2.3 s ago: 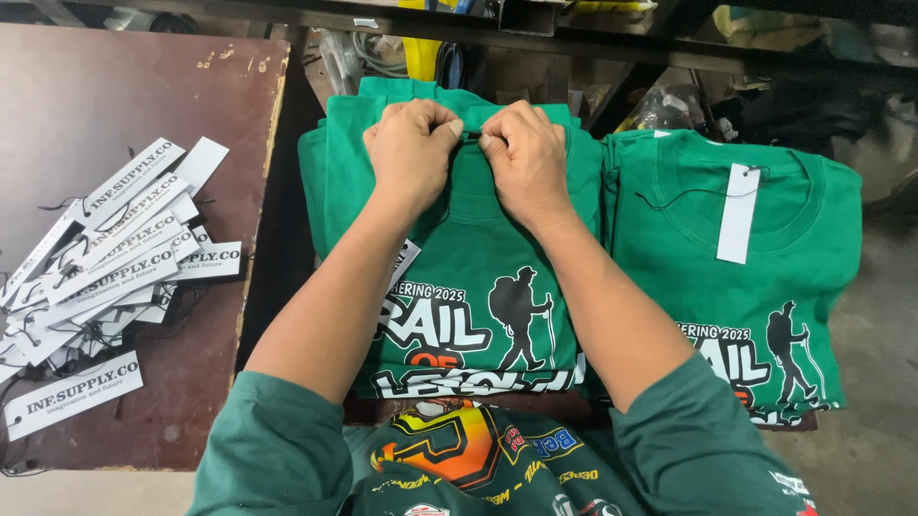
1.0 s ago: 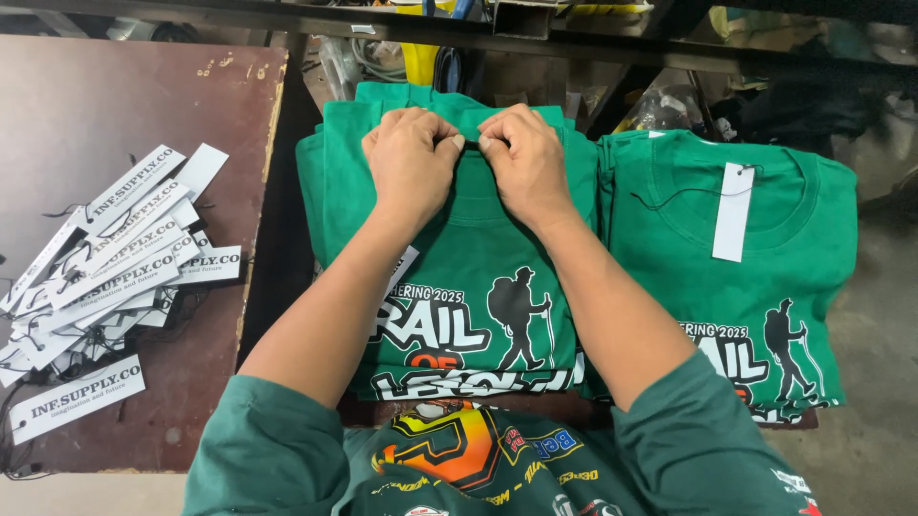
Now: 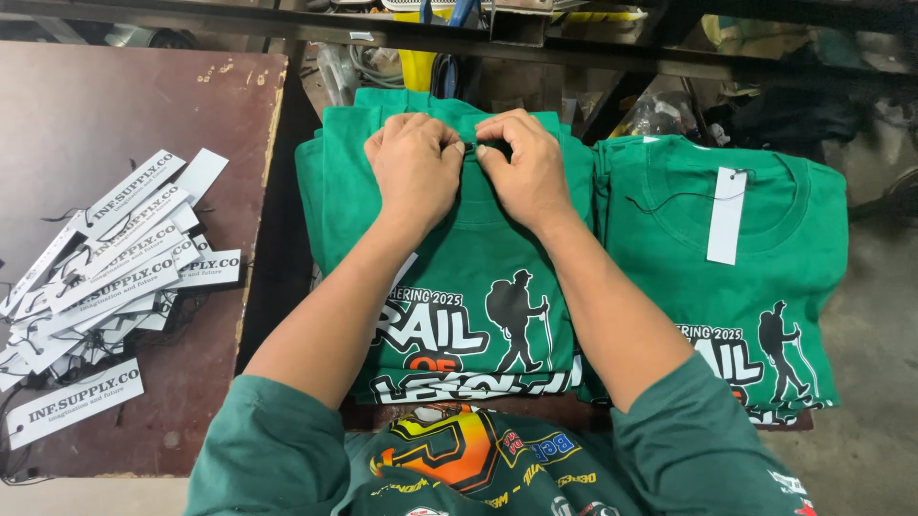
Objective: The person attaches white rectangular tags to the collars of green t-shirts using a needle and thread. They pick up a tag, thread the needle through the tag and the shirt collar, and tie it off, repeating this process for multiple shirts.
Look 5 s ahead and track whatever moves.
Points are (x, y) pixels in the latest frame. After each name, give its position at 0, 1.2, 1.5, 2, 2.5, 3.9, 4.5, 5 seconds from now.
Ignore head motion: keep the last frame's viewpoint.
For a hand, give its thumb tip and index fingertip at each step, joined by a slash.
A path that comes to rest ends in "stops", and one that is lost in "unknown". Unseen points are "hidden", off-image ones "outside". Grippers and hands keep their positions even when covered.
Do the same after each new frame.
white tag with black string: (404, 269) (509, 170) stops
left hand: (458, 148)/(453, 154) (460, 133)/(458, 130) (452, 122)/(446, 117) (549, 403)/(571, 327) (549, 374)/(563, 343) (547, 368)/(548, 350) (467, 374)/(463, 335) (439, 374)/(451, 339)
right hand: (481, 148)/(480, 144) (655, 156)/(650, 162) (653, 159)/(650, 169) (648, 173)/(649, 180) (644, 189)/(644, 196) (563, 192)/(592, 146) (568, 189)/(601, 138) (561, 182)/(596, 138)

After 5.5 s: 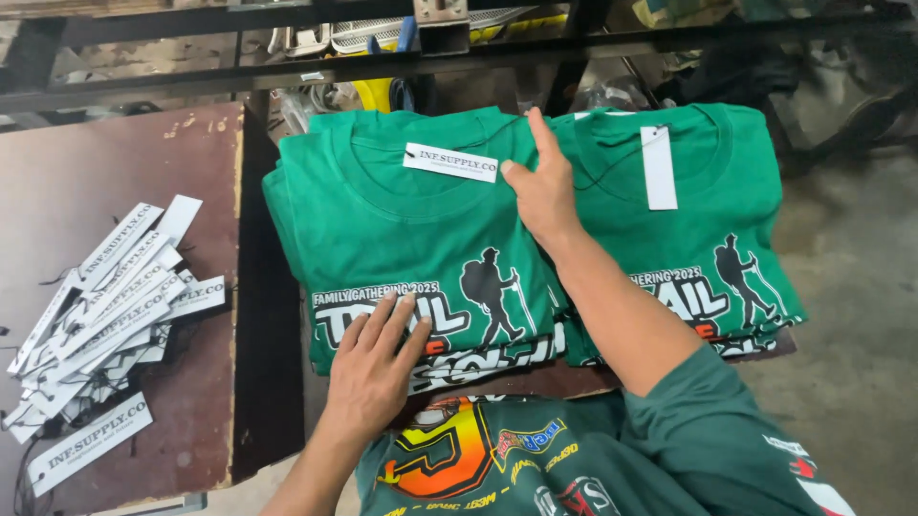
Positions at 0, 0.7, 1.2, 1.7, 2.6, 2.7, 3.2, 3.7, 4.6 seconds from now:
green printed t-shirt: (422, 249) (425, 254) (426, 249) (680, 218) (696, 227) (512, 208) stops
white tag with black string: (450, 162) (450, 162) (450, 162) (710, 125) (704, 148) stops
left hand: (396, 345)/(427, 320) (432, 345)/(451, 314) (415, 331)/(434, 309) (709, 296)/(699, 271) (617, 320)/(614, 284) (600, 321)/(599, 286) (393, 354)/(383, 330) (44, 268)/(47, 270) (85, 274)/(59, 271)
right hand: (509, 162)/(535, 112) (505, 167)/(529, 112) (516, 158)/(541, 97) (778, 117)/(839, 56) (802, 147)/(813, 106) (729, 156)/(727, 123) (654, 135)/(649, 107) (277, 203)/(252, 188) (247, 222)/(231, 211)

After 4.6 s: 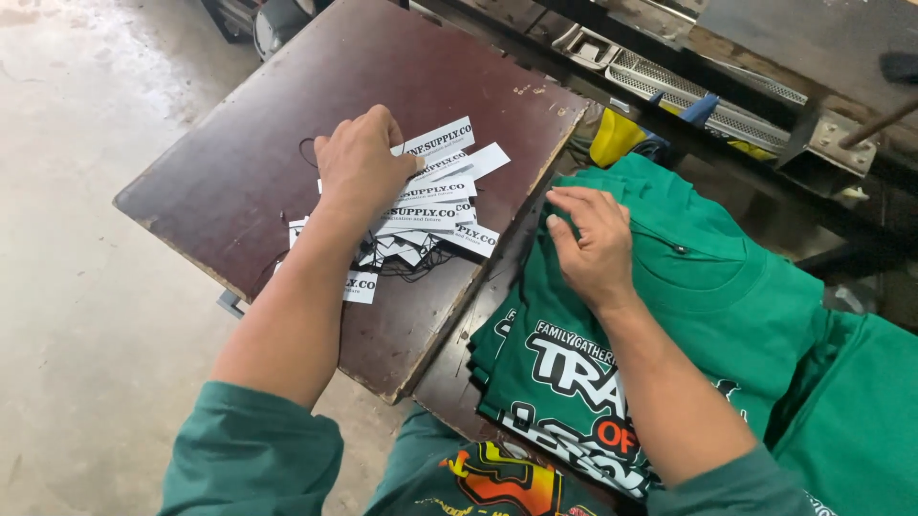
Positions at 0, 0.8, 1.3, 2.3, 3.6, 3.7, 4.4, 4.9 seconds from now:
white tag with black string: (430, 142) (454, 159) (477, 120) (497, 133) (635, 304) (636, 302) (640, 303) (645, 301)
left hand: (409, 162)/(398, 148) (430, 139)/(421, 153) (424, 119)/(411, 124) (452, 133)/(439, 144) (660, 235)/(662, 210) (665, 233)/(675, 198) (696, 255)/(701, 254) (711, 242)/(708, 246)
right hand: (550, 214)/(547, 197) (459, 171)/(455, 134) (506, 111)/(491, 75) (602, 184)/(601, 170) (746, 285)/(750, 273) (740, 277)/(742, 263) (717, 255)/(722, 247) (730, 235)/(724, 229)

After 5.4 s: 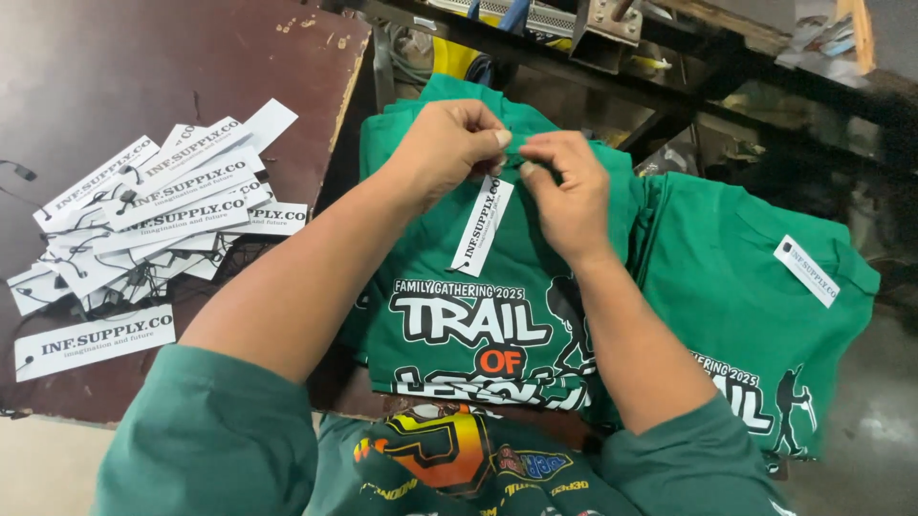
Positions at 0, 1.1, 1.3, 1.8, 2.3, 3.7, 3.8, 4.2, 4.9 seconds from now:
left hand: (508, 139)/(507, 142) (488, 161)/(489, 165) (491, 165)/(490, 169) (480, 149)/(479, 156) (480, 150)/(475, 160) (487, 150)/(480, 156) stops
right hand: (524, 164)/(522, 151) (498, 161)/(499, 164) (497, 164)/(502, 170) (511, 157)/(517, 151) (499, 156)/(502, 154) (501, 152)/(510, 159) stops

